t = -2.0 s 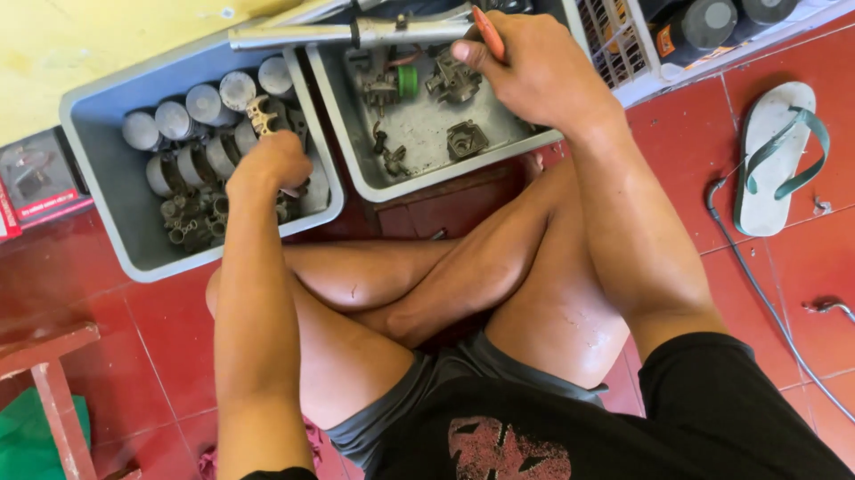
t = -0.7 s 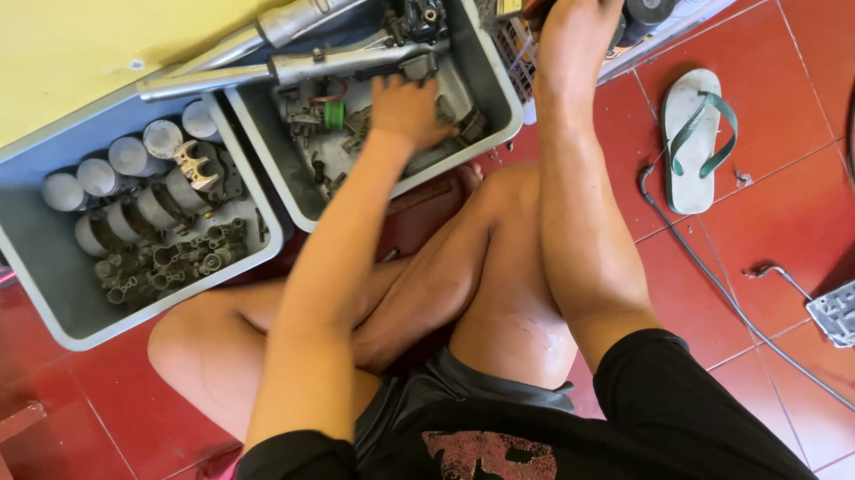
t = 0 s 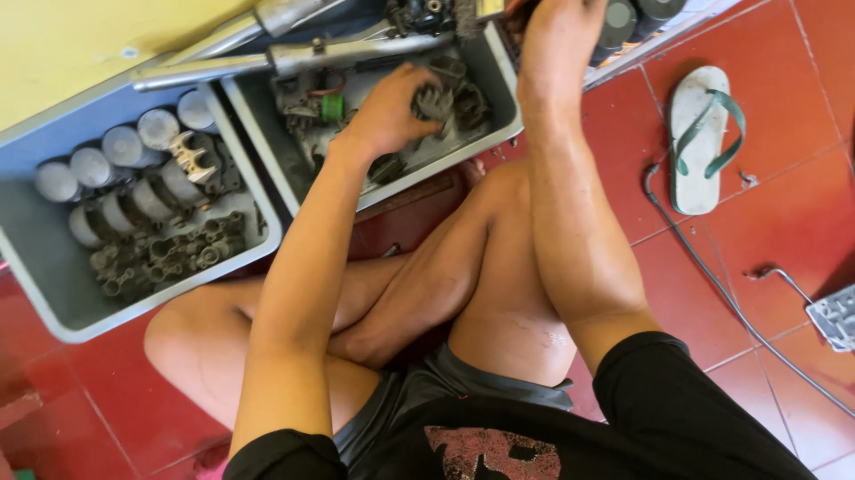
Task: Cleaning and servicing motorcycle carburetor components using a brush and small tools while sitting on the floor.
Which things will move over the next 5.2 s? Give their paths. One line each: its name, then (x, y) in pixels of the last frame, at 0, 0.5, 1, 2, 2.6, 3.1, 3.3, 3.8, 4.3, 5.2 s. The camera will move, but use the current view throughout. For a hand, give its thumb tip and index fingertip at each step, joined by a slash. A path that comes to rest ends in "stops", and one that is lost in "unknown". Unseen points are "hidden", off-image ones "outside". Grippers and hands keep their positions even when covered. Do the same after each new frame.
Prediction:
orange-handled brush: (497, 8) (439, 22) (366, 112) (355, 119) (361, 102) (339, 188) (336, 188) (359, 110) (331, 134) (361, 117)
grey metal carburetor body: (433, 104) (267, 156) (269, 190) (282, 158) (303, 174) (295, 197) (283, 200) (282, 201) (299, 159) (275, 181)
left hand: (432, 128)/(435, 89) (209, 166)/(255, 137) (215, 198)/(253, 145) (252, 188)/(259, 131) (276, 184)/(263, 145) (237, 171)/(265, 158) (238, 175)/(246, 168) (242, 182)/(246, 166) (247, 152)/(283, 133) (304, 210)/(235, 141)
right hand: outside (410, 15)/(435, 12) (352, 123)/(350, 98) (350, 110)/(348, 104) (351, 113)/(349, 89) (307, 205)/(314, 192) (311, 200)/(318, 195) (335, 112)/(343, 106) (308, 148)/(311, 140) (351, 118)/(354, 101)

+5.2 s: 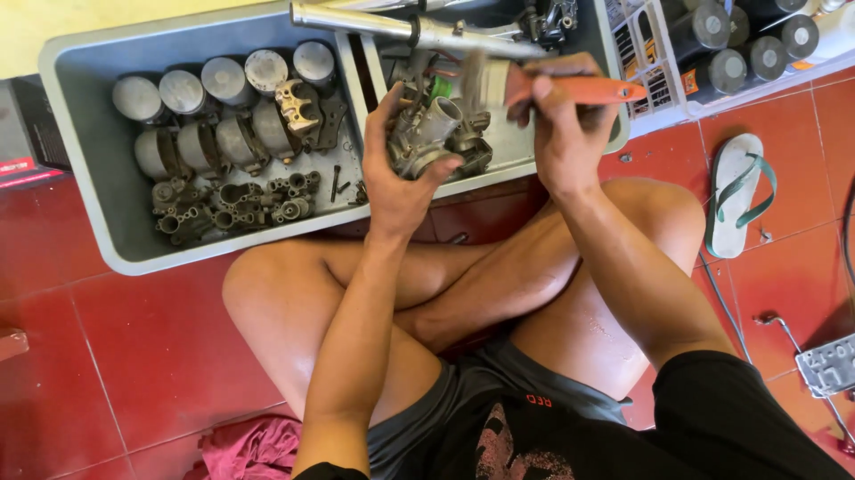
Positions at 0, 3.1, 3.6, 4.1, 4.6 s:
orange-handled brush: (548, 89) (464, 134) (507, 134) (490, 158) (500, 149)
grey metal carburetor body: (427, 136) (410, 140) (402, 151) (411, 153) (410, 151)
left hand: (466, 167)/(401, 88) (363, 117)/(386, 107) (369, 134)/(380, 106) (389, 138)/(382, 118) (397, 148)/(393, 130)
right hand: (543, 87)/(542, 74) (478, 128)/(484, 125) (492, 138)/(483, 128) (470, 168)/(469, 153) (469, 154)/(476, 143)

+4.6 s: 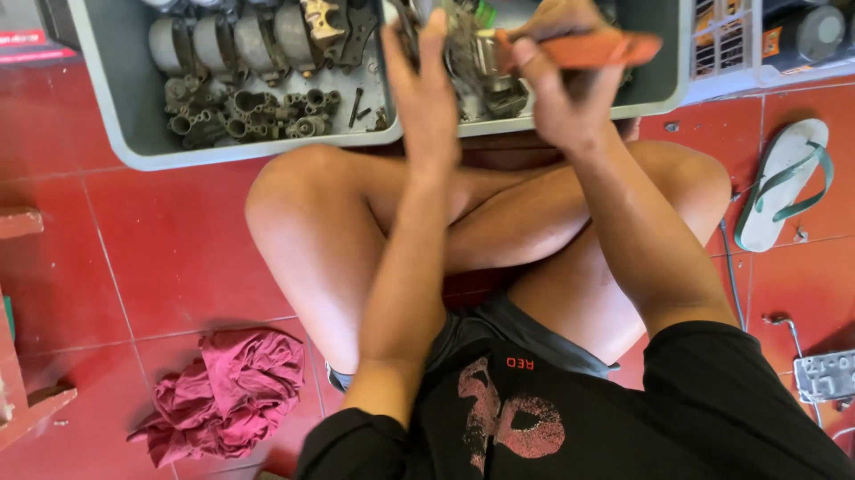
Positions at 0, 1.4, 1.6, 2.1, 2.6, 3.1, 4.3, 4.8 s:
orange-handled brush: (554, 52) (514, 61) (575, 44) (525, 74) (641, 8) (587, 38) (558, 57) (606, 8)
grey metal carburetor body: (448, 47) (447, 36) (452, 30) (444, 19) (436, 21) (471, 27) (468, 14) (474, 12)
left hand: (434, 37)/(432, 21) outside outside outside outside (485, 64)/outside (481, 44)/outside (487, 46)/outside
right hand: (517, 56)/(527, 40) (506, 75)/(503, 61) (544, 51)/(546, 44) (503, 89)/(501, 74) outside (565, 75)/(576, 50) (552, 67)/(559, 49) (580, 38)/(594, 11)

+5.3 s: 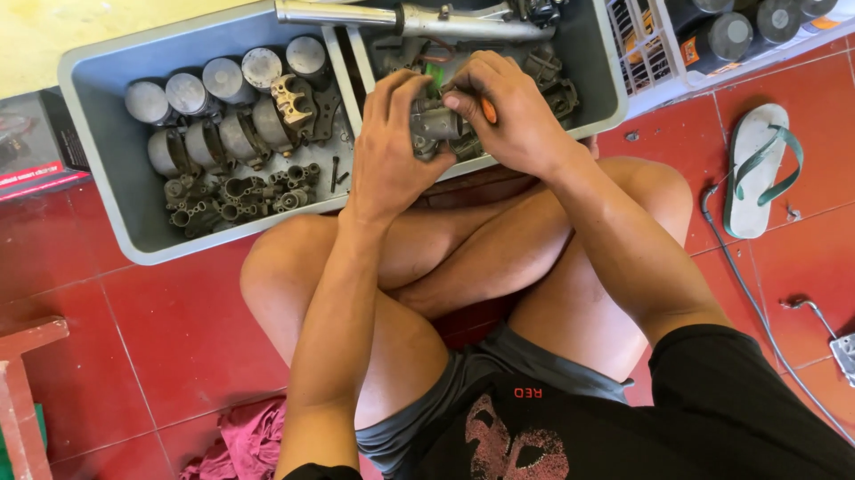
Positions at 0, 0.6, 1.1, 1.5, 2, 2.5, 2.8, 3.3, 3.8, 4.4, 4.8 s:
orange-handled brush: (488, 109) (505, 107) (496, 92) (505, 92) (502, 94) (497, 91) (500, 96) (497, 72) (498, 88) (472, 125) (486, 110)
grey metal carburetor body: (432, 123) (428, 114) (423, 104) (422, 103) (425, 108) (426, 102) (428, 105) (429, 92) (437, 110) (426, 121) (417, 114)
left hand: (448, 147)/(424, 75) (455, 132)/(425, 88) (447, 124)/(429, 81) (454, 121)/(423, 84) (456, 122)/(430, 89) (450, 119)/(421, 85) (455, 122)/(435, 88) (450, 121)/(455, 99) (455, 123)/(448, 100) (421, 110)/(419, 93) (428, 124)/(414, 106)
right hand: (446, 102)/(453, 93) (458, 84)/(458, 85) (456, 73)/(462, 92) (468, 80)/(448, 56) (468, 70)/(433, 53) (454, 71)/(460, 64) (462, 66)/(471, 98) (471, 68)/(481, 107) (473, 83)/(482, 124) (457, 79)/(429, 73) (450, 87)/(455, 110)

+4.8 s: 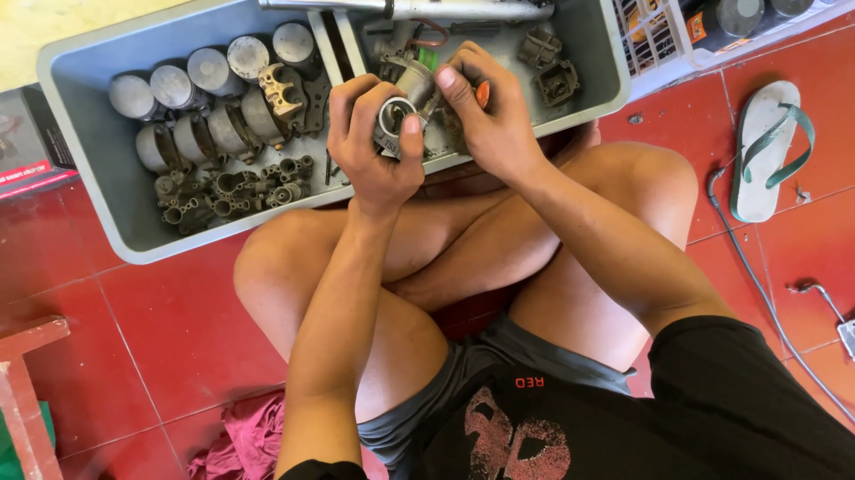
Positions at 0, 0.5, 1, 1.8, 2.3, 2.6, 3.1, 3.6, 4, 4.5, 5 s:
orange-handled brush: (480, 97) (458, 120) (493, 84) (444, 131) (436, 121) (494, 81) (449, 83) (444, 85) (454, 110) (431, 111) (453, 72)
grey metal carburetor body: (406, 104) (416, 118) (396, 117) (395, 135) (392, 133) (385, 121) (386, 113) (378, 103) (385, 96) (368, 78) (387, 79)
left hand: (417, 115)/(402, 95) (422, 126)/(417, 102) (365, 113)/(390, 95) (358, 98)/(393, 106) (351, 99)/(386, 104) (334, 90)/(371, 88) (344, 88)/(371, 98) (339, 86)/(364, 83) (349, 83)/(363, 69) (329, 76)/(343, 63) (338, 73)/(376, 48)
right hand: (440, 73)/(447, 98) (448, 73)/(421, 85) (448, 62)/(427, 40) (417, 116)/(439, 104) (416, 118)/(441, 106) (492, 34)/(489, 48) (442, 78)/(451, 77) (439, 108)/(449, 93) (441, 103)/(455, 104) (437, 119)/(441, 103) (441, 97)/(442, 76)

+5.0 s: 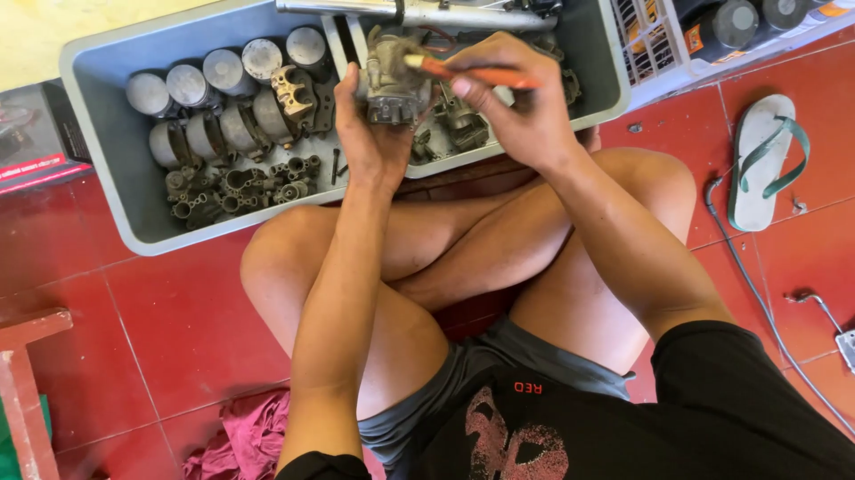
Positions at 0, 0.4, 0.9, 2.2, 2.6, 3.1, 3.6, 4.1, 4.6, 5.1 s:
orange-handled brush: (461, 73) (465, 54) (462, 75) (497, 75) (471, 109) (492, 98) (483, 108) (449, 138) (462, 139) (498, 77)
grey metal carburetor body: (395, 80) (410, 85) (398, 89) (356, 89) (373, 84) (380, 91) (384, 96) (366, 82) (388, 70) (356, 86)
metal carburetor float bowl: (468, 131) (468, 131) (468, 131) (466, 88) (441, 94) (442, 88) (437, 99) (392, 124) (403, 113) (377, 129)
left hand: (348, 73)/(386, 50) (363, 71)/(403, 54) (363, 71)/(357, 42) (319, 83)/(338, 72) (372, 93)/(344, 71) (386, 97)/(341, 78) (393, 96)/(363, 78) (331, 84)/(370, 60) (368, 79)/(397, 57) (310, 79)/(369, 65)
right hand: (449, 97)/(451, 76) (459, 81)/(454, 57) (462, 98)/(447, 74) (477, 120)/(476, 69) (427, 134)/(438, 54) (444, 121)/(435, 46) (436, 138)/(424, 59) (410, 171)/(378, 122) (412, 152)/(432, 85) (501, 65)/(464, 43)

